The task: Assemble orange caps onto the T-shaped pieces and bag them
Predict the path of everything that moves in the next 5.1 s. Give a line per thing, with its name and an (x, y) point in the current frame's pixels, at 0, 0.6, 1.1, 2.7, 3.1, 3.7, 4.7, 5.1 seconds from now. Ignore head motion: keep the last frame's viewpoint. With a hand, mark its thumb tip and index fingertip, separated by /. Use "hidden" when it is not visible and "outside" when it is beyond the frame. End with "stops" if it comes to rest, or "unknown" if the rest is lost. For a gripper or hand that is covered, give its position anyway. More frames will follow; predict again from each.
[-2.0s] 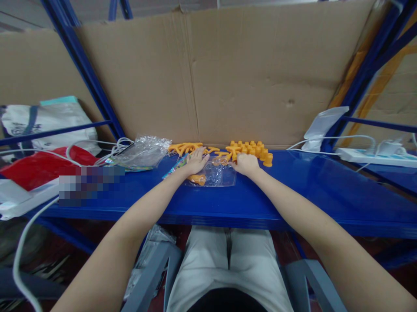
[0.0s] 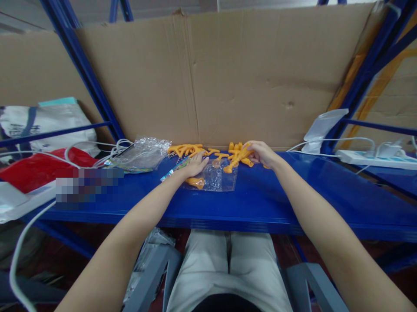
orange T-shaped plastic piece: (237, 159) (221, 168) (208, 170) (199, 170) (200, 170) hidden (200, 171) (197, 171)
orange T-shaped plastic piece: (247, 161) (247, 161) (247, 161) (247, 161) (247, 161) (247, 161) (240, 161) (233, 163)
left hand: (206, 157)/(205, 152) (188, 148)/(186, 146) (192, 162)/(187, 155) (194, 166)/(195, 159) (195, 160)/(193, 154) (215, 164)/(216, 155) (206, 162)/(207, 160) (204, 162)/(205, 162)
right hand: (244, 148)/(243, 150) (230, 166)/(227, 166) (218, 172)/(215, 169) (211, 174)/(215, 166) (212, 174)/(214, 163) (210, 174)/(212, 164) (242, 162)/(238, 163) (238, 164)/(229, 165)

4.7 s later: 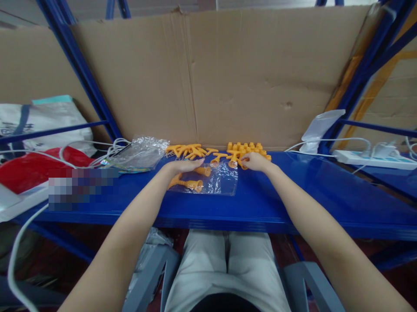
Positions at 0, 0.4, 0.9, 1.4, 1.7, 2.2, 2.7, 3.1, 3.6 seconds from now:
orange T-shaped plastic piece: (238, 161) (231, 163) (229, 161) (228, 160) (232, 154) (239, 147) (245, 153) (243, 163) (228, 162)
right hand: (240, 162)/(237, 163) (236, 164)/(227, 165) (235, 168)/(224, 162) (235, 164)/(226, 161) (233, 155)/(232, 151) (239, 144)/(243, 143) (241, 142)/(244, 147) (231, 158)/(234, 156) (218, 160)/(219, 158)

